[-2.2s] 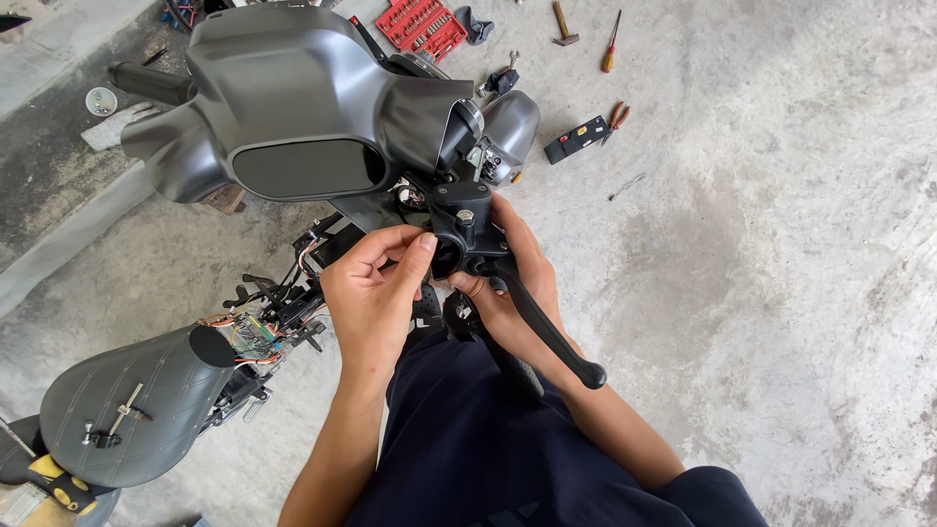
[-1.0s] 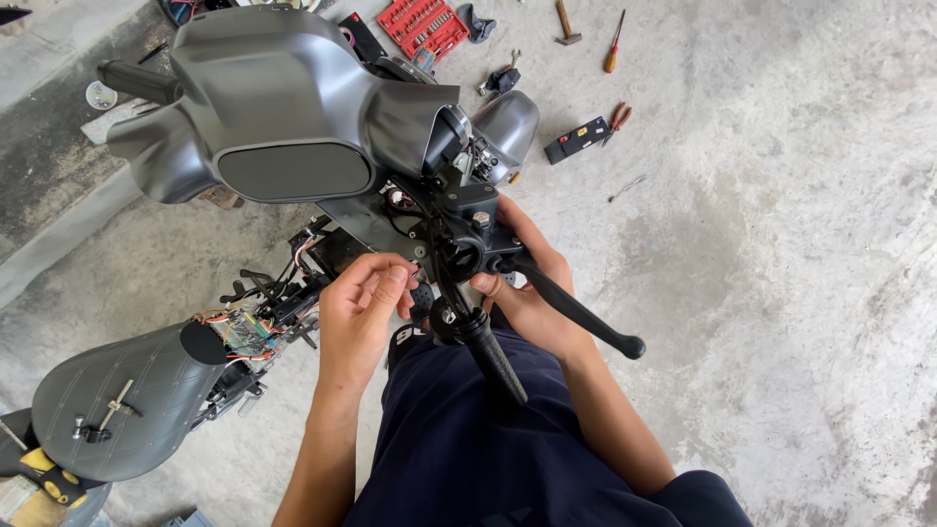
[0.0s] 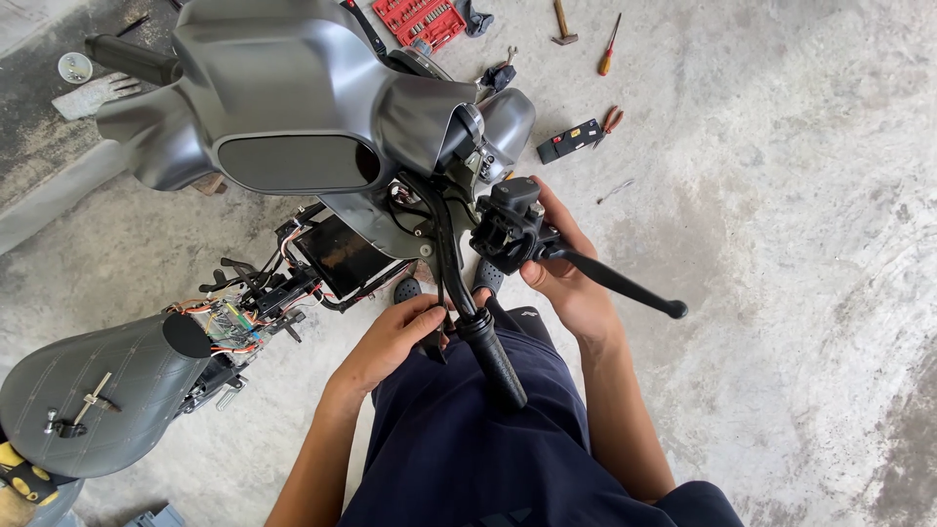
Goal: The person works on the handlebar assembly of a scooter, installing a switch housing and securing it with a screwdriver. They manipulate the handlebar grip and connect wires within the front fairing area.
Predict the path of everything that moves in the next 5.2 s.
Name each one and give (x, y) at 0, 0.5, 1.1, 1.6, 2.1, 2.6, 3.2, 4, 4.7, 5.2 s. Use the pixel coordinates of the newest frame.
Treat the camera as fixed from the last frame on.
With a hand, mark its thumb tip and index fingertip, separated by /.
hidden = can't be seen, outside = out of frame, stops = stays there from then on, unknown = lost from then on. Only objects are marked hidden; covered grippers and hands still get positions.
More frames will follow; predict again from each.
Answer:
black brake lever with master cylinder: (518, 231) (513, 274) (518, 296) (525, 293) (514, 290) (514, 293) (508, 297) (515, 293) (531, 275) (528, 284)
black switch housing: (435, 340) (416, 337) (424, 333) (427, 332) (426, 328) (427, 330) (427, 333) (426, 326) (433, 302) (433, 303)
left hand: (442, 310)/(455, 314) (409, 296)/(440, 328) (419, 300)/(442, 311) (423, 300)/(447, 311) (424, 298)/(450, 311) (425, 299)/(451, 310) (427, 301)/(453, 310) (425, 298)/(448, 307) (448, 297)/(459, 291) (458, 306)/(467, 296)
right hand: (521, 265)/(539, 186) (499, 317)/(524, 227) (497, 322)/(523, 255) (500, 304)/(523, 249) (571, 281)/(506, 276) (543, 292)/(506, 283) (537, 295)/(505, 290) (551, 291)/(517, 293) stops

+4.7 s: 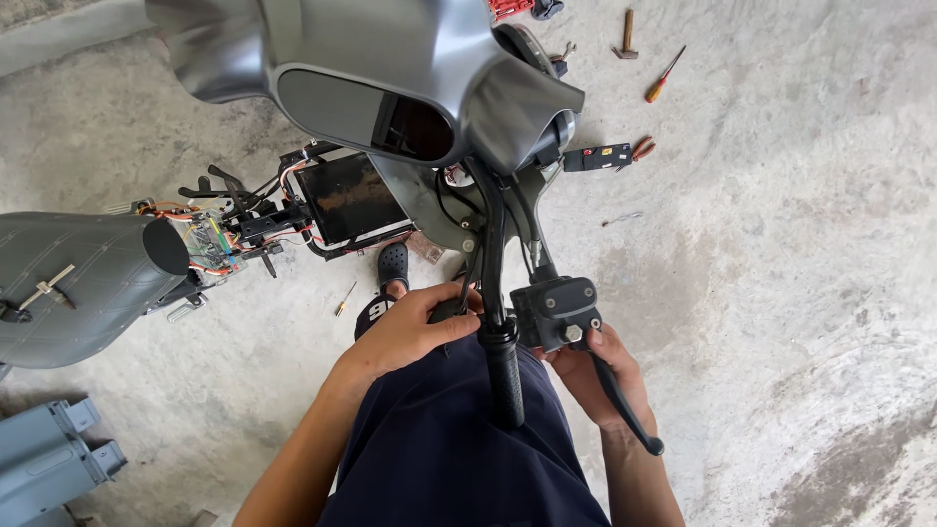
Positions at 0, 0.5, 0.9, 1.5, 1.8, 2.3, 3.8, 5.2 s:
black brake lever with master cylinder: (564, 318) (558, 325) (555, 323) (563, 331) (562, 327) (580, 327) (511, 344) (528, 368)
black switch housing: (451, 313) (453, 315) (450, 317) (451, 322) (460, 321) (476, 323) (426, 349) hidden
black scooter handlebar with grips: (480, 176) (485, 177) (479, 182) (484, 184) (493, 184) (507, 188) (465, 223) (467, 269)
left hand: (470, 314)/(478, 307) (482, 330)/(487, 316) (479, 329)/(484, 320) (474, 329)/(486, 323) (481, 329)/(495, 315) (501, 351)/(507, 316) (455, 360)/(464, 323) (513, 296)/(486, 262)
right hand: (593, 334)/(547, 322) (585, 336)/(547, 324) (581, 336)/(542, 329) (604, 331)/(551, 309) (601, 331)/(550, 310) (612, 334)/(571, 310) (557, 346)/(502, 312) (576, 299)/(536, 283)

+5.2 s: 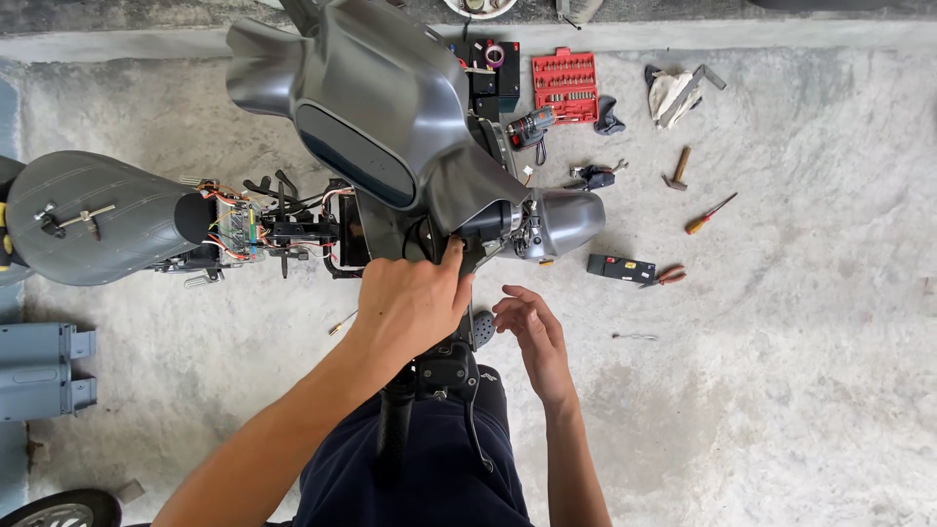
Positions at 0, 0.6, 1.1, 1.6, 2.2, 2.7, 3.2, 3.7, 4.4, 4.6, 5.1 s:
black brake lever with master cylinder: (447, 373) (447, 373) (447, 373) (447, 373) (447, 373) (447, 373) (447, 373) (447, 373) (503, 356) (481, 347) (408, 295)
gray handlebar fairing with display window: (384, 105) (363, 105) (362, 79) (413, 76) stops
yellow and black screwdriver: (4, 234) (4, 234) (4, 234) (4, 234) hidden hidden (281, 237) (477, 204) (472, 177) (475, 167) (494, 183)
black scooter handlebar with grips: (433, 242) (425, 205) (425, 205) (425, 205) (425, 205) (425, 205) (477, 228) (472, 242) (480, 226) stops
left hand: (467, 279)/(454, 243) (235, 71)/(251, 73) (239, 115)/(256, 115) (93, 230)/(89, 227) unknown
right hand: (532, 311)/(504, 289) (451, 231)/(506, 174) (479, 132)/(526, 60) (666, 283)/(672, 288) (661, 359)/(665, 350) (574, 309)/(576, 292) (501, 259)/(505, 237) (543, 305)/(507, 309) (544, 336)/(492, 346) (527, 326)/(477, 358) (421, 319)/(409, 303)

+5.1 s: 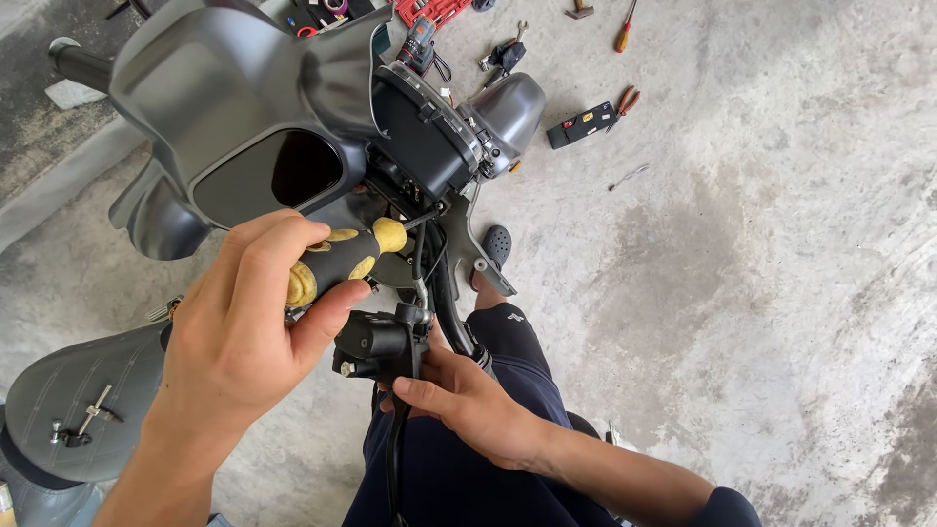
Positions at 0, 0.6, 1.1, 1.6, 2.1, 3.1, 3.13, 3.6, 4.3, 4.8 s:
yellow and black screwdriver: (360, 247) (372, 235) (375, 241) (367, 255) (370, 269) (392, 316) (402, 331) (387, 292) (372, 282) (379, 287)
left hand: (363, 282)/(314, 232) (374, 257)/(329, 209) (361, 267)/(318, 225) (347, 273)/(299, 246) (343, 279)/(301, 250) (368, 352)/(306, 307) (378, 376)/(324, 301) (383, 304)/(281, 342) (342, 330)/(282, 259) (348, 334)/(290, 269)
right hand: (403, 378)/(388, 358) (413, 390)/(413, 365) (421, 391)/(429, 353) (457, 401)/(447, 347) (514, 261)/(519, 228) (472, 265)/(466, 229) (476, 263)/(474, 225) (410, 293)/(342, 294) (389, 267)/(348, 257) (391, 274)/(355, 260)

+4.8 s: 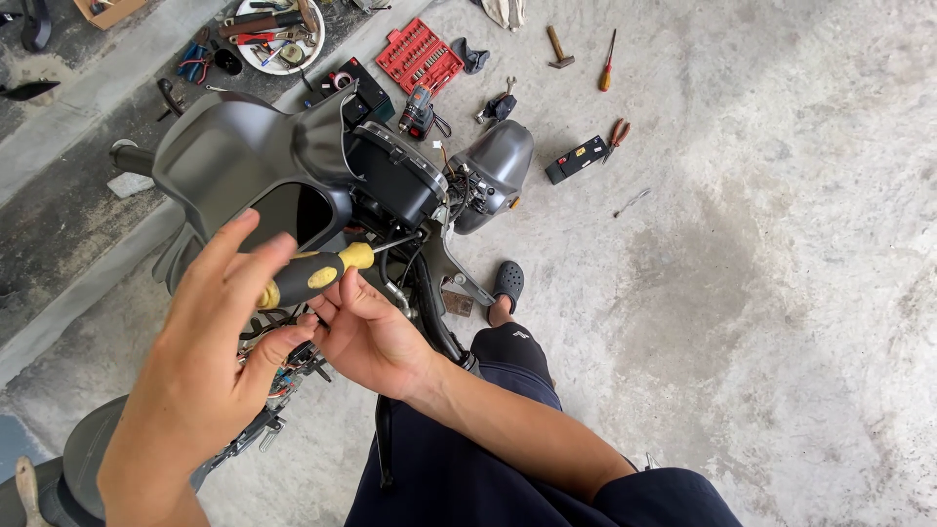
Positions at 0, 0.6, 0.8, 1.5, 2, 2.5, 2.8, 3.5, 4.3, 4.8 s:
yellow and black screwdriver: (329, 268) (332, 268) (327, 270) (331, 270) (315, 284) (304, 317) (311, 313) (282, 310) (370, 445) (267, 336)
black scooter handlebar with grips: (406, 246) (406, 246) (406, 246) (406, 246) (408, 233) (414, 225) (402, 215) stops
left hand: (302, 303)/(255, 253) (299, 328)/(307, 287) (297, 296)/(266, 265) (323, 318)/(300, 263) (321, 298)/(262, 260) (318, 325)/(268, 273) (349, 346)/(320, 304) (308, 317)/(260, 291) (331, 469)/(355, 432) (270, 361)/(252, 337)
right hand: (355, 273)/(326, 264) (368, 260)/(316, 263) (350, 283)/(320, 257) (372, 264)/(337, 281) (437, 241)/(424, 230) (433, 234)/(430, 225) (429, 236)/(427, 233) (431, 248)/(426, 241) (475, 361)/(468, 352) (493, 342)/(476, 339)

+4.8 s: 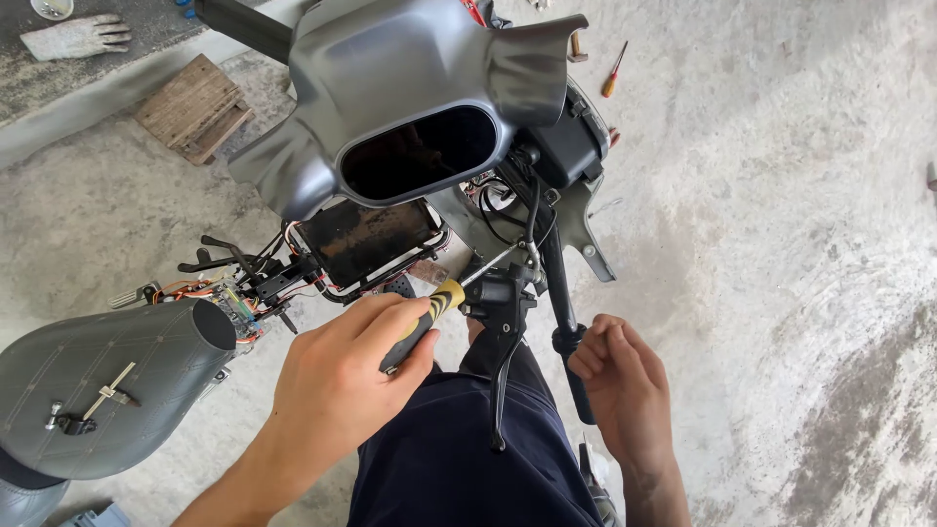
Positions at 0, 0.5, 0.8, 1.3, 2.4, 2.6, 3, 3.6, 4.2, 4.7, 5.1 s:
black brake lever with master cylinder: (498, 305) (498, 305) (503, 306) (554, 314) (577, 308) stops
yellow and black screwdriver: (433, 307) (474, 285) (517, 282) (509, 268) (545, 294) (520, 289) (498, 296) (508, 307) (526, 281) (523, 293) (503, 303)
left hand: (431, 336)/(421, 306) (468, 318)/(465, 290) (477, 343)/(517, 296) (470, 315)/(504, 269) (502, 365)/(546, 323) (515, 350)/(550, 309) (527, 357)/(504, 293) (523, 391)/(479, 321) (557, 371)/(533, 287) (563, 380)/(551, 291) (550, 330)/(499, 274)
right hand: (621, 335)/(605, 330) (604, 341)/(575, 333) (494, 365)/(498, 361) (599, 365)/(602, 398) (537, 395)/(488, 390) (520, 325)/(476, 323) (509, 278)/(465, 292) (531, 282)/(488, 279) (524, 277)/(473, 271) (536, 271)/(482, 273) (546, 268)/(493, 273)

